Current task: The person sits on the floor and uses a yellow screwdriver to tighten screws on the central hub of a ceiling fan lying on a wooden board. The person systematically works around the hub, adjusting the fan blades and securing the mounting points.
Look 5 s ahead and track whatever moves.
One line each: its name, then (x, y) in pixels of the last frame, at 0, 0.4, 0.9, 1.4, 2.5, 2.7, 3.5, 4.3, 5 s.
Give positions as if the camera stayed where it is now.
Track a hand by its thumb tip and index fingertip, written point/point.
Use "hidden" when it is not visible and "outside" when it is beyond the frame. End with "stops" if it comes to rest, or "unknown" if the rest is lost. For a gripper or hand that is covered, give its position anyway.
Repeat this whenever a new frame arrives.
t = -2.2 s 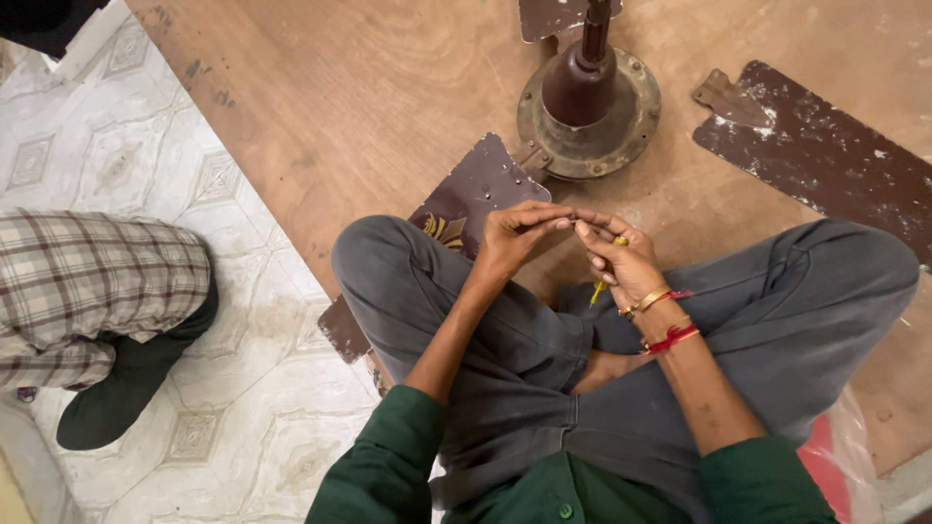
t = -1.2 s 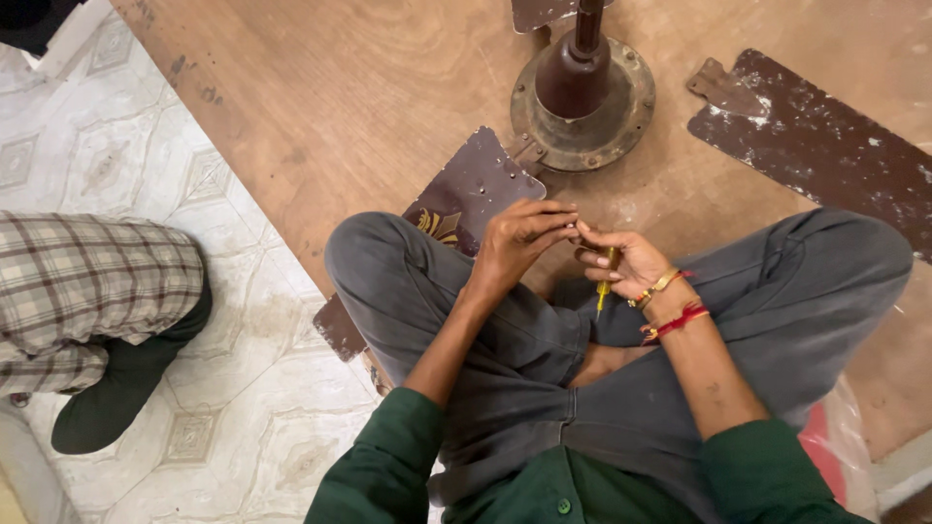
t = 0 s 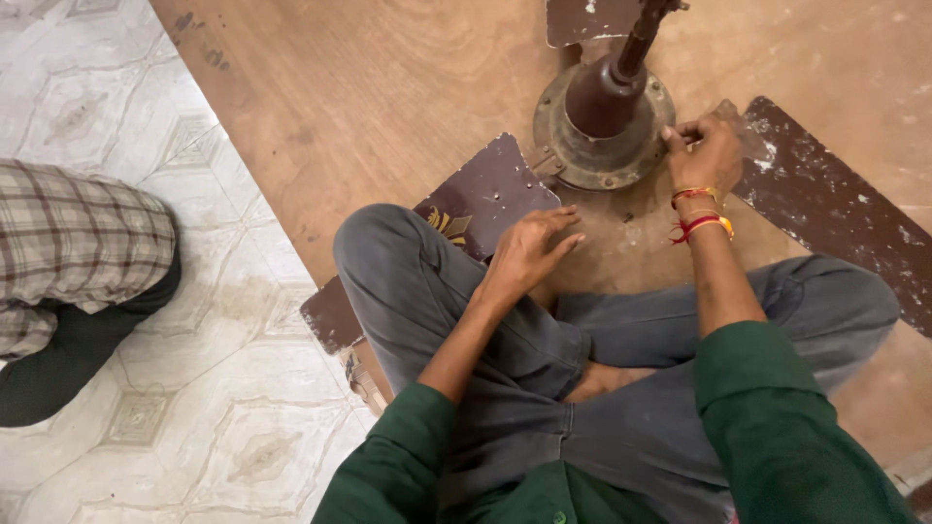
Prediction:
small metal screw: (668, 134) (664, 133) (663, 133) (663, 135) (660, 135) (663, 135) (660, 136) (661, 134) (672, 184)
right hand: (664, 132)/(677, 135) (662, 135)/(677, 134) (662, 134)/(676, 135) (660, 134)/(672, 131) (661, 138)/(672, 128) (664, 135)/(669, 128) (660, 139)/(673, 124) (659, 136)/(666, 125) (675, 184)/(675, 174)

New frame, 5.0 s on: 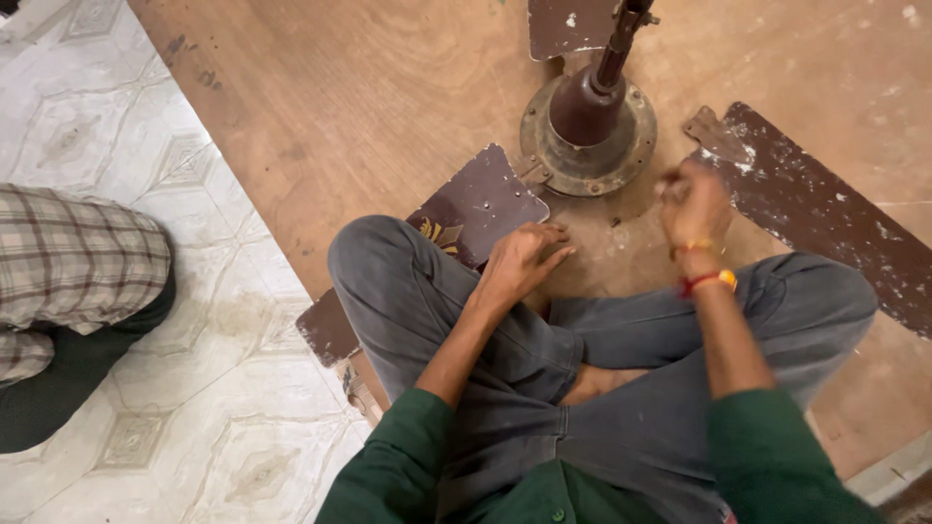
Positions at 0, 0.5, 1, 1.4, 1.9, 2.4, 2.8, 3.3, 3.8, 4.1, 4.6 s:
yellow screwdriver: hidden (685, 213) (653, 227) (611, 246) (600, 245) (589, 226) (594, 226) stops
brown fan blade with gold motif: (826, 210) (826, 210) (826, 210) (826, 210) (832, 207) (840, 211) (841, 211) (855, 230) (849, 221) (837, 188) (817, 207)
small metal screw: (660, 186) (671, 199) (655, 209) (641, 217) (625, 226) stops
left hand: (569, 251)/(563, 235) (573, 257)/(566, 247) (584, 268)/(583, 249) (590, 260)/(594, 257) (581, 258)/(584, 253) (574, 242)/(578, 234) (578, 242)/(578, 234) (586, 247)/(588, 240) (588, 242)/(592, 235) (588, 242)/(589, 236) (586, 241)/(587, 228)
right hand: (662, 186)/(662, 177) (672, 212)/(671, 197) (623, 224)/(628, 223) (657, 199)/(639, 223) (754, 189)/(805, 146) (735, 211)/(807, 132) (743, 209)/(814, 131) (760, 197)/(841, 137) (770, 202)/(774, 174) (750, 209)/(741, 172) (734, 203)/(721, 177)

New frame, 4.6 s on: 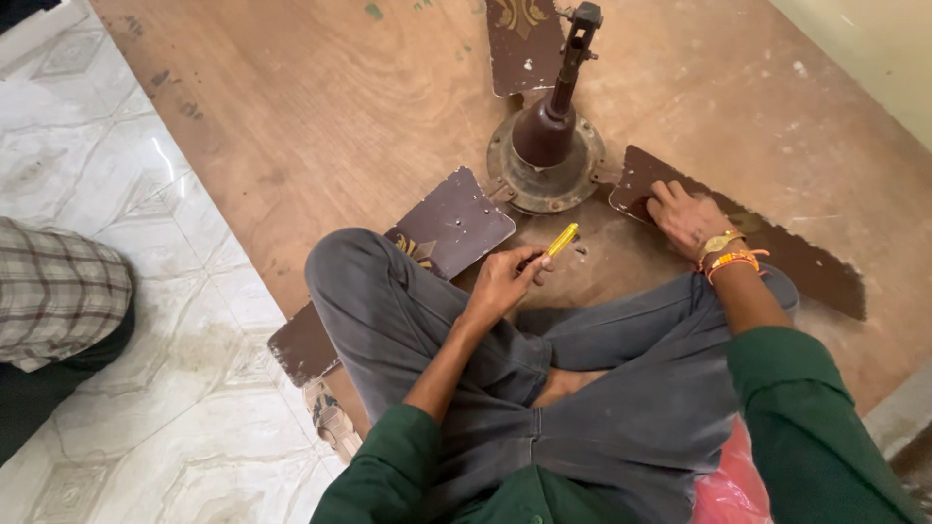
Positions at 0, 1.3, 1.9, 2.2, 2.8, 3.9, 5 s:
right hand: (670, 231)/(657, 209) (659, 231)/(654, 223) (665, 230)/(657, 220) (665, 235)/(656, 221) (663, 247)/(659, 224) (666, 243)/(659, 226) (654, 256)/(664, 225)

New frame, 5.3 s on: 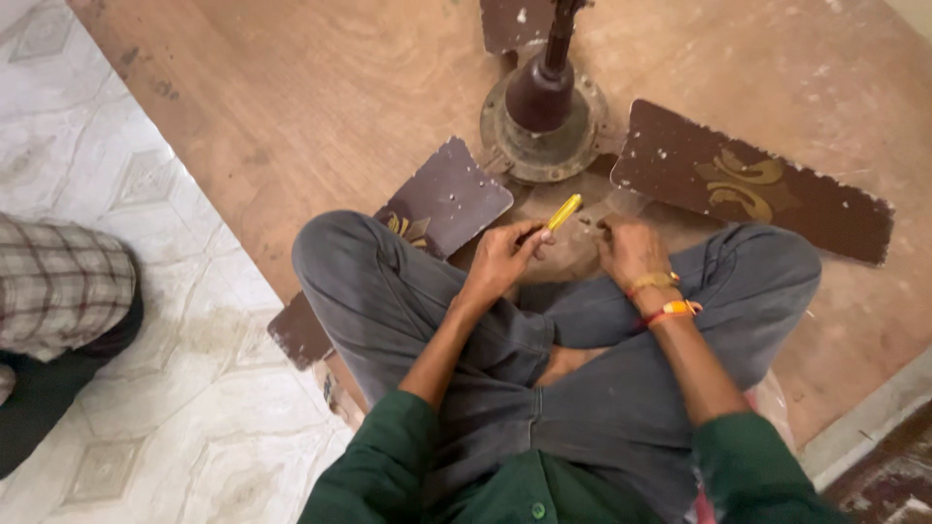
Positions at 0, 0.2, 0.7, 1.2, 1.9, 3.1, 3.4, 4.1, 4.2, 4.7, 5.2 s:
brown fan blade with gold motif: (748, 182) (748, 182) (748, 182) (748, 182) (748, 182) (737, 169) stops
small metal screw: (584, 221) (584, 221) (591, 202) (597, 136) (587, 134) (590, 134) hidden hidden hidden hidden hidden
right hand: (597, 242)/(603, 225) (591, 226)/(589, 208) (593, 204)/(593, 195) (603, 139)/(607, 124) (597, 135)/(601, 121) (597, 134)/(605, 123) (600, 126)/(612, 124) (600, 124)/(604, 123) (601, 128)/(608, 125) (598, 112)/(613, 122) (612, 108)/(619, 120)

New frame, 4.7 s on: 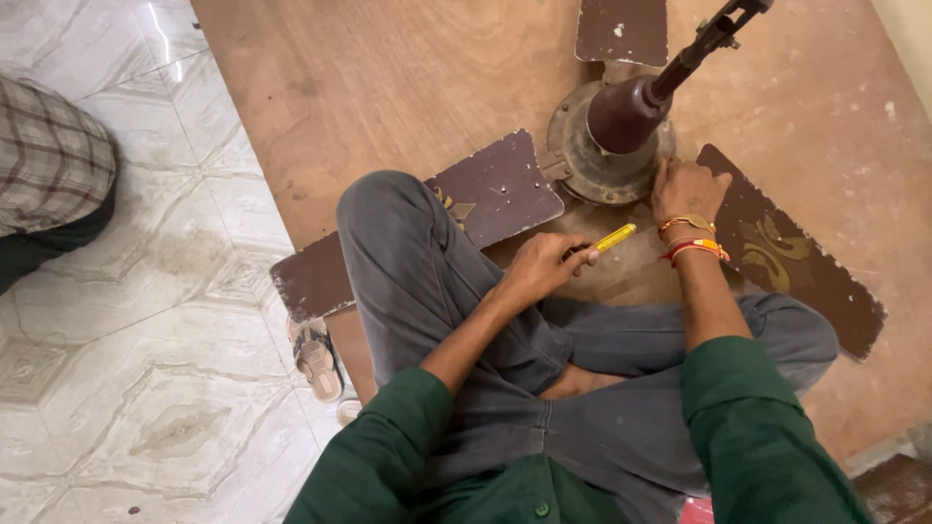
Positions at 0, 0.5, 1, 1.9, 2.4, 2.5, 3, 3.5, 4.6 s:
yellow screwdriver: (612, 240) (608, 239) (609, 244) (609, 257) (610, 257) (610, 259) (612, 260) (608, 249) (567, 207)
left hand: (597, 255)/(594, 249) (595, 254)/(592, 248) (595, 258)/(594, 249) (593, 272)/(592, 262) (596, 274)/(595, 264) (597, 274)/(596, 264) (596, 275)/(594, 265) (593, 264)/(592, 256) (577, 220)/(578, 216)
right hand: (662, 159)/(669, 172) (676, 160)/(677, 173) (702, 180)/(707, 169) (703, 242)/(691, 265) (705, 244)/(688, 265) (705, 243)/(687, 263) (710, 254)/(674, 264) (680, 220)/(675, 214) (670, 178)/(661, 169)

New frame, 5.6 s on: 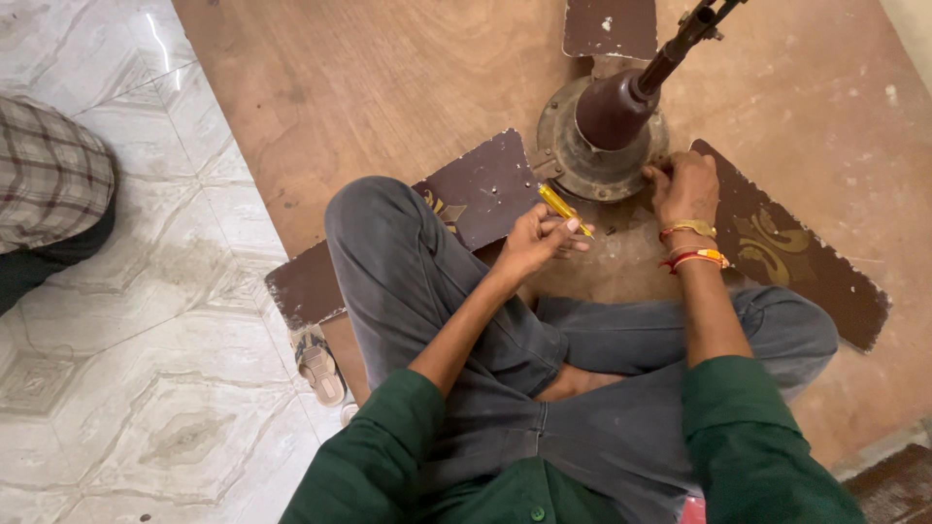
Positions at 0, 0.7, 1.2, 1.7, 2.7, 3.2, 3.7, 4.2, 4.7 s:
small dark screw: (609, 230) (609, 230) (609, 230) (609, 230) (609, 237) (621, 232) (677, 161) (661, 163) (663, 160)
right hand: (648, 170)/(663, 169) (649, 167)/(670, 171) (649, 172)/(671, 167) (651, 174)/(672, 170) (605, 245)/(613, 238) (626, 232)/(631, 226) (678, 158)/(680, 155) (666, 160)/(668, 155) (666, 159)/(666, 153)

